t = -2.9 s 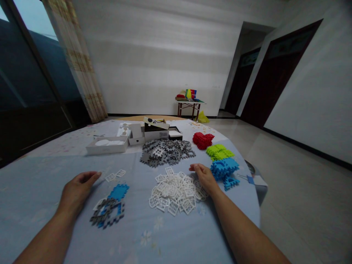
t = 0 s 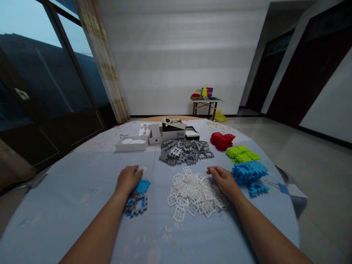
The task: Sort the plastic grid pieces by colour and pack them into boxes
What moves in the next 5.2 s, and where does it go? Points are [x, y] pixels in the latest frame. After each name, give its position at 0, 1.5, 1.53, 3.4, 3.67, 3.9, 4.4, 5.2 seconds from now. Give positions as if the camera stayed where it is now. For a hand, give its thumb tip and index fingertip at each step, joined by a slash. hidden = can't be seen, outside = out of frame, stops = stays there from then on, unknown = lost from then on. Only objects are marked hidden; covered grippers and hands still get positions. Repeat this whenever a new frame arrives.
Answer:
solid blue square tile: [142, 186] [143, 186] [143, 186] [208, 167] [252, 158] [254, 160] hidden hidden
left hand: [142, 170]/[140, 167] [146, 177]/[142, 180] [146, 179]/[142, 181] [165, 174]/[165, 165] unknown
right hand: [210, 169]/[207, 170] [211, 169]/[208, 170] [211, 169]/[208, 170] [212, 179]/[209, 162] [253, 163]/[249, 152] [262, 165]/[254, 154] [240, 162]/[233, 152] [136, 220]/[131, 207]

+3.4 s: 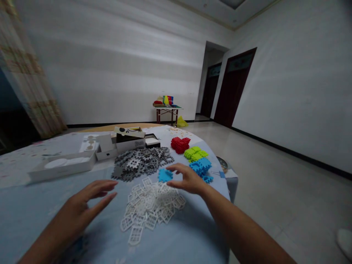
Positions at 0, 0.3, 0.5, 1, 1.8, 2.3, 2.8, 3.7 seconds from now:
solid blue square tile: [165, 175] [201, 158] [203, 159] hidden hidden hidden hidden hidden
grey toothed frame piece: [68, 253] [68, 253] [68, 253] [68, 253] outside [95, 204] [125, 170] hidden
grey toothed frame piece: outside outside outside outside outside outside outside [63, 251]
right hand: [169, 186]/[166, 170] [201, 162]/[198, 153] [208, 162]/[203, 154] [192, 163]/[186, 156] outside [100, 202]/[104, 204] [125, 178]/[125, 174] [90, 250]/[87, 230]

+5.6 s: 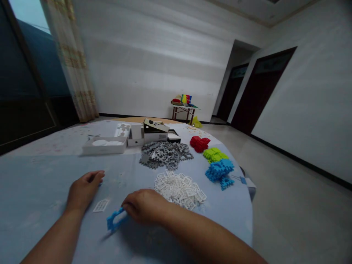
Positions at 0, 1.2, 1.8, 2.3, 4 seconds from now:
blue toothed frame piece: [117, 219] [214, 161] hidden hidden hidden
white grid piece: [101, 205] [101, 205] [101, 205] [102, 207] [173, 169]
left hand: [105, 173]/[104, 174] [103, 172]/[101, 175] [105, 173]/[103, 175] [95, 171]/[96, 173] [102, 172]/[102, 173]
right hand: [125, 210]/[122, 209] [210, 167]/[209, 156] [198, 166]/[196, 158] [105, 215]/[102, 204] [179, 171]/[170, 169]

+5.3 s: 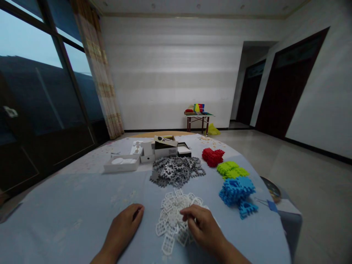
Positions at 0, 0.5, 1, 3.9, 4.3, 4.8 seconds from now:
shallow black box: [184, 150] [184, 150] [184, 150] [193, 142] [188, 136] [118, 220]
flat white box insert: [183, 149] [183, 149] [183, 149] [192, 140] [188, 134] [120, 217]

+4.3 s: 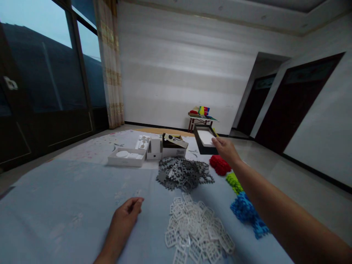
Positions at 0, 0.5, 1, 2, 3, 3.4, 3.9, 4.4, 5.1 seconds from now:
shallow black box: [207, 139] [126, 226] [124, 233] [133, 231] [133, 237] [137, 236] [146, 232] [145, 233] [145, 237]
flat white box insert: [206, 137] [130, 218] [129, 224] [139, 181] [144, 186] stops
handful of white grid pieces: hidden hidden hidden hidden hidden [195, 226] [193, 217] [190, 219] [145, 221]
left hand: [142, 199]/[143, 201] [91, 195]/[99, 192] [114, 197]/[123, 192] [116, 203]/[125, 192] [120, 207]/[122, 207] [124, 206]/[125, 210] [129, 206]/[131, 209] [129, 205]/[131, 209] [126, 204]/[131, 210]
right hand: [212, 139]/[212, 143] [149, 213]/[144, 203] outside/[143, 211] [144, 191]/[149, 172] [180, 254]/[176, 219] [193, 252]/[186, 214] [197, 224]/[189, 212] [196, 224]/[188, 216] [146, 214]/[140, 208]

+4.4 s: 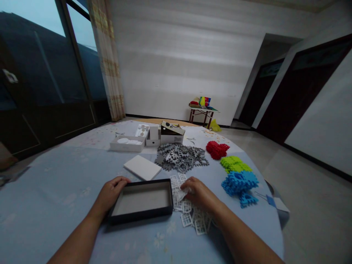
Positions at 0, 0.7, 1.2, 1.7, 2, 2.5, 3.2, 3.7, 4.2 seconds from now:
handful of white grid pieces: [183, 193] [143, 191] [136, 202] stops
handful of white grid pieces: hidden hidden hidden [189, 197] [188, 194] [187, 190] [187, 175] [154, 202] [154, 202]
left hand: [128, 180]/[130, 184] [126, 179]/[130, 184] [126, 179]/[130, 184] [127, 179]/[130, 183] [127, 179]/[130, 183] [127, 179]/[129, 182] [128, 179]/[132, 182] [127, 179]/[131, 182] [118, 185]/[128, 184]
right hand: [187, 196]/[181, 190] [142, 185]/[136, 180] [179, 185]/[176, 178] [189, 213]/[185, 187] [187, 209]/[184, 186] [186, 198]/[181, 186] [186, 176]/[184, 170] [182, 180]/[181, 176] [200, 199]/[204, 185]

